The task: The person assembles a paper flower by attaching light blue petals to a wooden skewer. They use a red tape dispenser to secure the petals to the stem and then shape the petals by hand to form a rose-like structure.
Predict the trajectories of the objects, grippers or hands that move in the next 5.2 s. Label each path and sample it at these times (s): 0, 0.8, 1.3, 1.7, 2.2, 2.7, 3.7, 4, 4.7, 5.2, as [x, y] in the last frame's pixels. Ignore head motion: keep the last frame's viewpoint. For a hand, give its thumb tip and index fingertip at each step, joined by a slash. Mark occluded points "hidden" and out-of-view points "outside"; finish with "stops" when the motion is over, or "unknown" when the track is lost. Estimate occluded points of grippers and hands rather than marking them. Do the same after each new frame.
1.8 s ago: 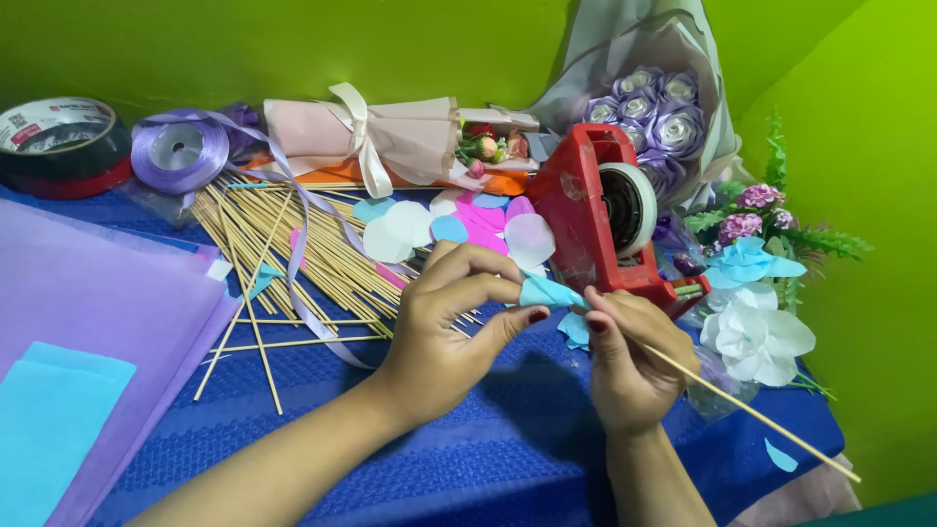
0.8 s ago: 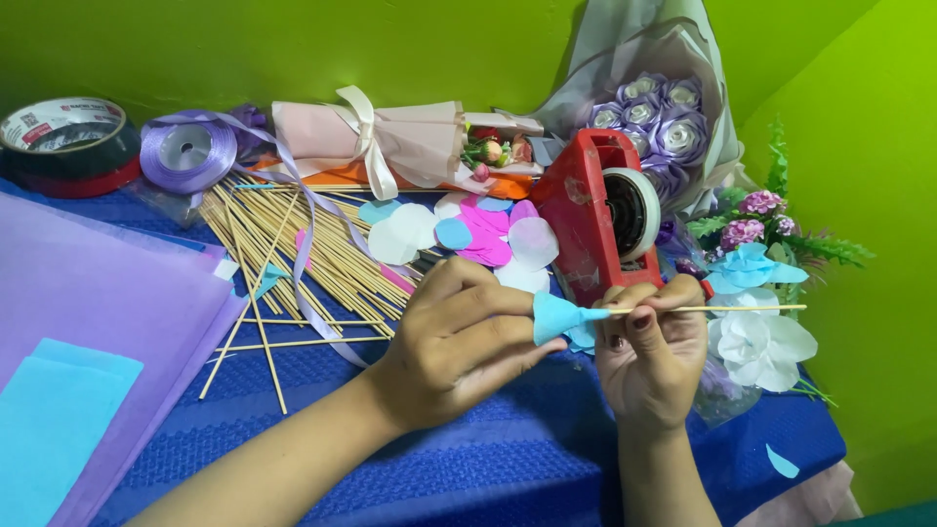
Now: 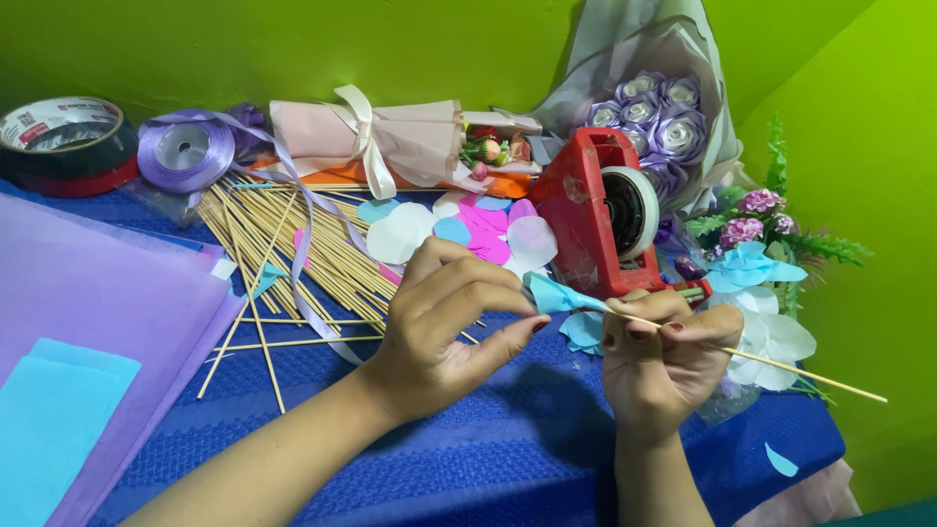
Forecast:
wooden skewer with blue paper flower: [700, 343] [708, 323] [704, 323] [701, 324] [700, 323] [700, 324] [694, 325] [678, 317] [685, 315] [678, 309]
light blue paper petal: [451, 231] [451, 231] [459, 233] [463, 232] [465, 234] [466, 236] [476, 214] [473, 202] [447, 202] [523, 273]
light blue paper petal: hidden hidden hidden hidden hidden hidden [500, 244] [494, 227] [326, 293] [326, 293]
left hand: [545, 318]/[527, 312] [475, 223]/[481, 228] [453, 241]/[453, 233] [453, 240]/[454, 237] [458, 249]/[458, 244] [458, 238]/[460, 239] [448, 218]/[476, 215] [479, 235]/[475, 202] [443, 218]/[459, 199] [510, 271]/[527, 259]
right hand: [639, 327]/[674, 335] [645, 291]/[671, 303] [625, 284]/[649, 295] [604, 278]/[630, 288] [604, 280]/[629, 290] [609, 283]/[634, 293] [611, 295]/[635, 297] [615, 303]/[639, 303] [620, 296]/[645, 300] [602, 300]/[635, 296]

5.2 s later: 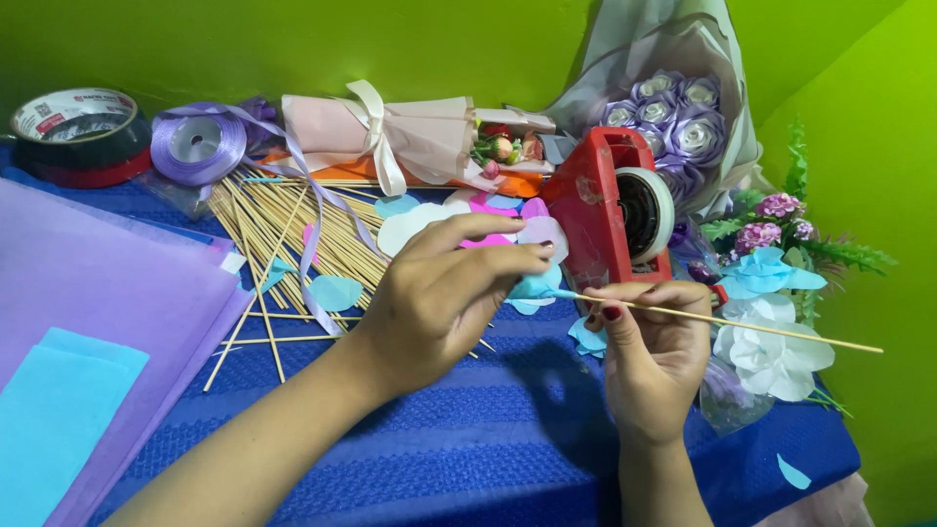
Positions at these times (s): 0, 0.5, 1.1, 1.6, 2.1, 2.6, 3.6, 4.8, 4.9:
wooden skewer with blue paper flower: [694, 316] [707, 307] [717, 359] [714, 385] [653, 391] [655, 390] [704, 384] [719, 365] [719, 364]
light blue paper petal: [536, 278] [505, 298] [525, 286] [527, 287] [526, 286] [521, 288] [574, 322] [564, 324] [565, 322]
left hand: [521, 273]/[539, 262] [531, 287]/[545, 290] [559, 316]/[554, 308] [539, 291]/[554, 251] [541, 290]/[522, 240] [541, 294]/[525, 235] [572, 338]/[550, 299] [559, 319]/[547, 328] [553, 314]/[545, 322]
right hand: [614, 305]/[649, 302] [592, 311]/[630, 301] [607, 325]/[648, 334] [600, 340]/[640, 343] [585, 347]/[607, 357] [582, 344]/[600, 355] [610, 343]/[630, 343] [599, 336]/[613, 329] [602, 332]/[614, 326]

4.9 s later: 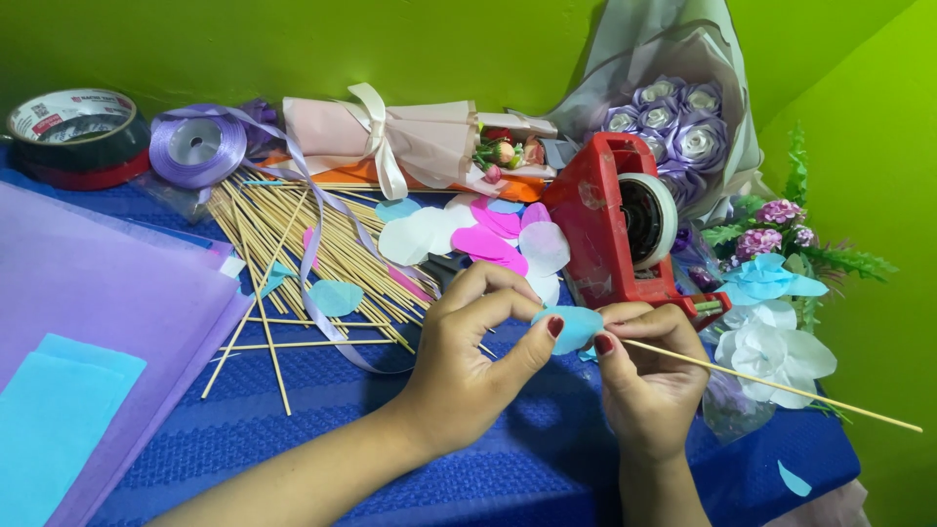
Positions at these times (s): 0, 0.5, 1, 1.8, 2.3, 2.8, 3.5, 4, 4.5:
wooden skewer with blue paper flower: [722, 372] [725, 376] [719, 369] [699, 260] [682, 272] [682, 268] [683, 252] [699, 294] [689, 333]
light blue paper petal: [567, 328] [542, 323] [526, 312] [517, 331] [522, 345] [524, 345] [515, 325] [521, 327] hidden
left hand: [556, 320]/[546, 328] [576, 339]/[580, 335] [560, 313]/[563, 319] [545, 334]/[549, 326] [555, 345]/[560, 345] [559, 347]/[563, 345] [550, 331]/[547, 304] [552, 332]/[544, 321] [556, 364]/[559, 355]
right hand: [603, 338]/[615, 332] [585, 337]/[613, 337] [593, 333]/[612, 341] [766, 294]/[759, 279] [707, 284]/[696, 306] [709, 320]/[702, 335] [706, 320]/[703, 329] [701, 372]/[700, 374] [581, 360]/[577, 357]

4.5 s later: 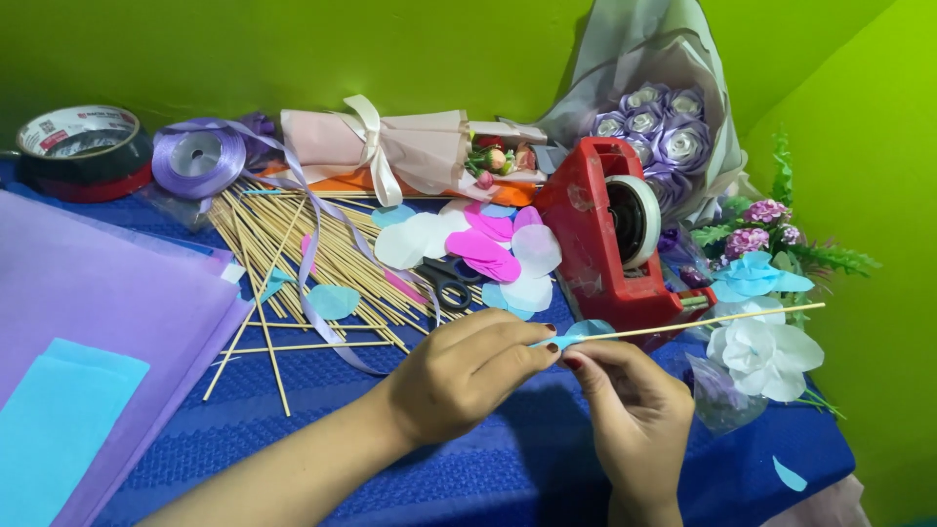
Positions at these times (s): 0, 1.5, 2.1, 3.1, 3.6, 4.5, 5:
wooden skewer with blue paper flower: [674, 326] [675, 331] [687, 328] [702, 361] [745, 359] [668, 263] [542, 205]
left hand: [546, 359]/[549, 350] [568, 383]/[567, 375] [564, 353]/[561, 340] [571, 375]/[570, 358] [570, 363]/[578, 355] [533, 336]/[563, 313] [462, 229]/[467, 205]
right hand: [572, 356]/[568, 354] [590, 349]/[587, 314] [583, 350]/[576, 343] [589, 369]/[581, 352] [611, 362]/[606, 365] [607, 270]/[606, 328] [520, 201]/[517, 260]

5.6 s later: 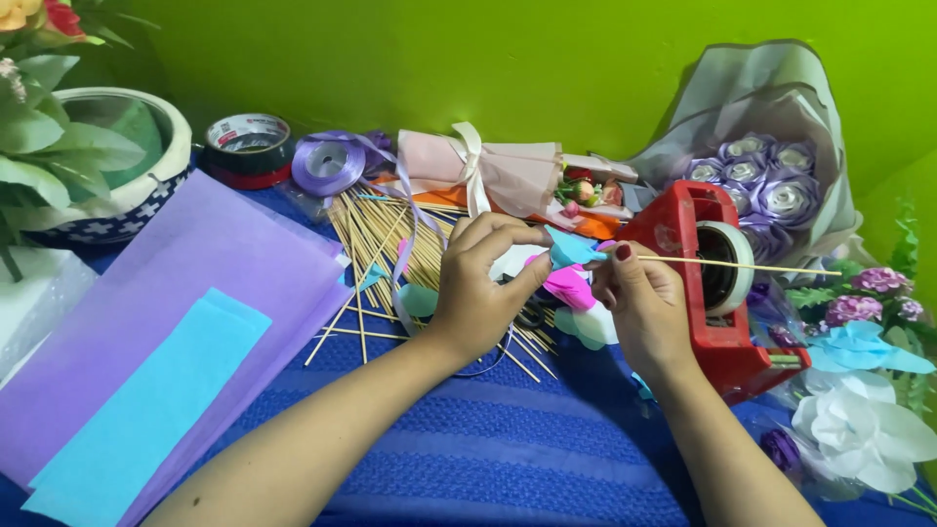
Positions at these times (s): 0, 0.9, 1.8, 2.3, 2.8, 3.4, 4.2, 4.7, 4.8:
wooden skewer with blue paper flower: [688, 261] [638, 267] [624, 277] [533, 288] [557, 271] [582, 261] [595, 270] stops
left hand: [547, 255]/[544, 244] [511, 235]/[504, 239] [491, 209]/[492, 228] [487, 187]/[487, 198] [534, 230]/[511, 217] [552, 269]/[552, 238] [583, 293]/[566, 263] [564, 258]/[569, 252] [562, 271]/[572, 265]
right hand: [621, 246]/[592, 271] [617, 254]/[597, 242] [613, 267]/[585, 251] [570, 292]/[544, 259] [562, 292]/[536, 274] [589, 282]/[577, 262] [600, 279]/[595, 260] stops

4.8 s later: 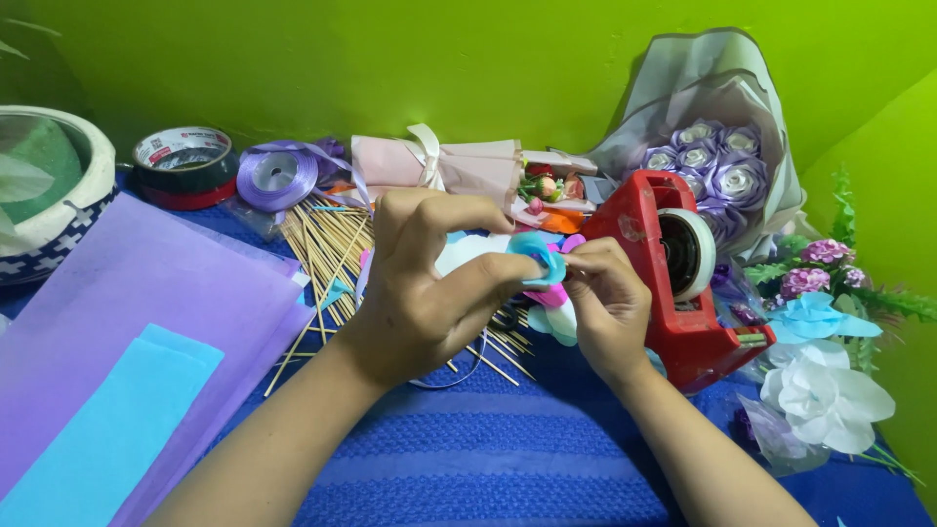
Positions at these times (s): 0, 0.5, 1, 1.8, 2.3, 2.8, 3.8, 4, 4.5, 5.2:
wooden skewer with blue paper flower: [562, 263] [563, 260] [568, 260] [576, 260] [554, 256] [559, 257] [502, 218] [510, 224] [521, 244] [666, 160]
left hand: [530, 272]/[540, 266] [553, 290]/[541, 262] [564, 292]/[540, 291] [535, 303]/[553, 279] [520, 243]/[537, 229] [515, 241]/[499, 200] [505, 230]/[517, 224] [508, 232]/[516, 232] [511, 244]/[527, 246] [457, 245]/[472, 239]
right hand: [563, 271]/[559, 259] [565, 268]/[567, 261] [569, 266]/[571, 259] [566, 269]/[575, 265] [556, 270]/[557, 257] [560, 269]/[561, 260] [537, 269]/[521, 260] [520, 273]/[509, 260] [507, 289]/[499, 271] [603, 240]/[596, 231]

